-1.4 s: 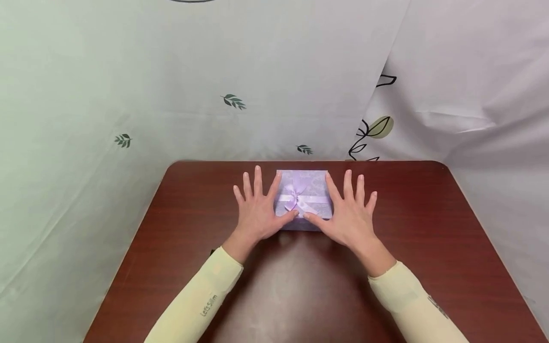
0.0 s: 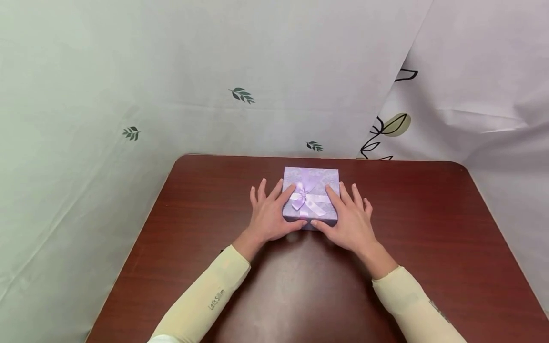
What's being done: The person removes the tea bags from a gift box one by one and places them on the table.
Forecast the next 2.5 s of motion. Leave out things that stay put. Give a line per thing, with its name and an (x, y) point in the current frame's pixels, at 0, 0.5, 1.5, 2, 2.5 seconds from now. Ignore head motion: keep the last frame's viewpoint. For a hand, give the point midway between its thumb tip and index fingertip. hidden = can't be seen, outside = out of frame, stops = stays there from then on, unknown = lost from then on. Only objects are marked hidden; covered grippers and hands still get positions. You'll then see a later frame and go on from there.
purple gift box lid with bow: (311, 194) (312, 193) (305, 188) (287, 186) (270, 188)
left hand: (297, 203) (297, 202) (290, 199) (271, 198) (256, 200)
right hand: (317, 205) (318, 205) (312, 201) (293, 199) (277, 200)

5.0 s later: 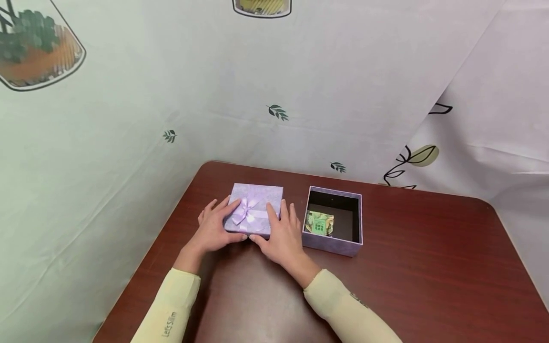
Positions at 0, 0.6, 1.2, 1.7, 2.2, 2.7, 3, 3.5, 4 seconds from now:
left hand: (238, 219) (236, 221) (236, 222) (236, 222) (236, 223) (239, 222) (244, 220) (256, 216) (271, 212)

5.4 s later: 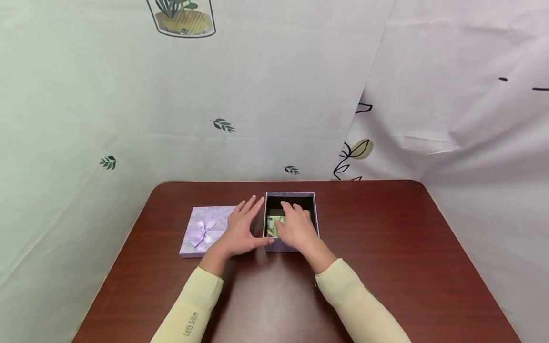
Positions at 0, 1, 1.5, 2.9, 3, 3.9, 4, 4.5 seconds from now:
green tea bag packet: (276, 227) (276, 227) (277, 226) (279, 226) (279, 226) (279, 219) (280, 217) (281, 213)
right hand: (274, 213) (280, 223) (278, 223) (281, 226) (281, 226) (278, 221) (279, 219) (283, 214)

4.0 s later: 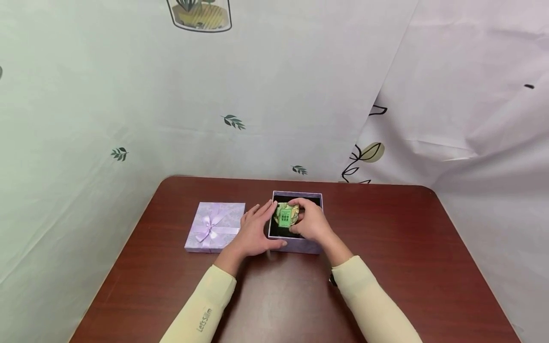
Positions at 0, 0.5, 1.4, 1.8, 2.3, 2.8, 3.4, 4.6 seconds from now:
green tea bag packet: (287, 217) (289, 214) (301, 205) (309, 204) (323, 204) (334, 206) (345, 212) (346, 219)
right hand: (286, 219) (290, 214) (304, 208) (312, 208) (326, 208) (338, 210) (350, 214) (351, 219)

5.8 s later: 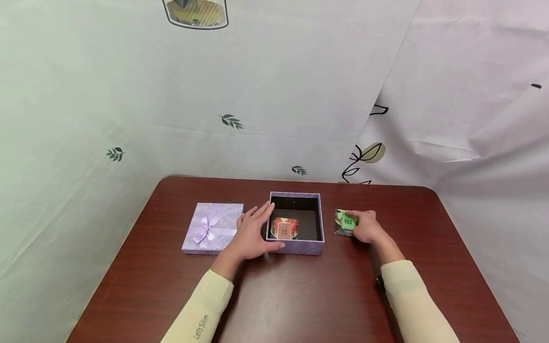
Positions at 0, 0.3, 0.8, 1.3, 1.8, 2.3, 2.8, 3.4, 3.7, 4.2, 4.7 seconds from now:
right hand: (351, 225) (352, 225) (353, 223) (351, 216) (344, 210) (331, 207) (320, 208) (302, 215) (296, 219) (291, 223) (287, 225)

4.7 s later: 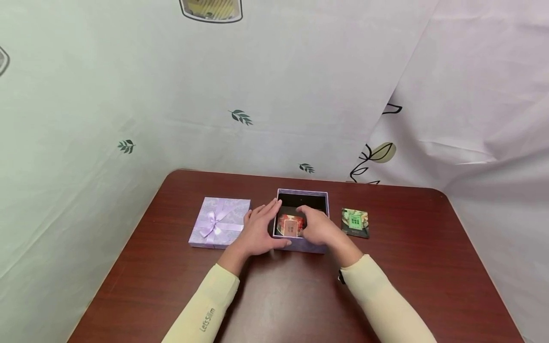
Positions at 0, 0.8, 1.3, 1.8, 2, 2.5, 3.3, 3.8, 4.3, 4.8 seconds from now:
red tea bag packet: (291, 226) (291, 226) (290, 226) (288, 226) (288, 224) (287, 223) (292, 217) (297, 213) (307, 210) (313, 209)
right hand: (294, 223) (293, 224) (294, 226) (290, 226) (288, 226) (286, 225) (292, 217) (296, 214) (307, 211) (315, 211)

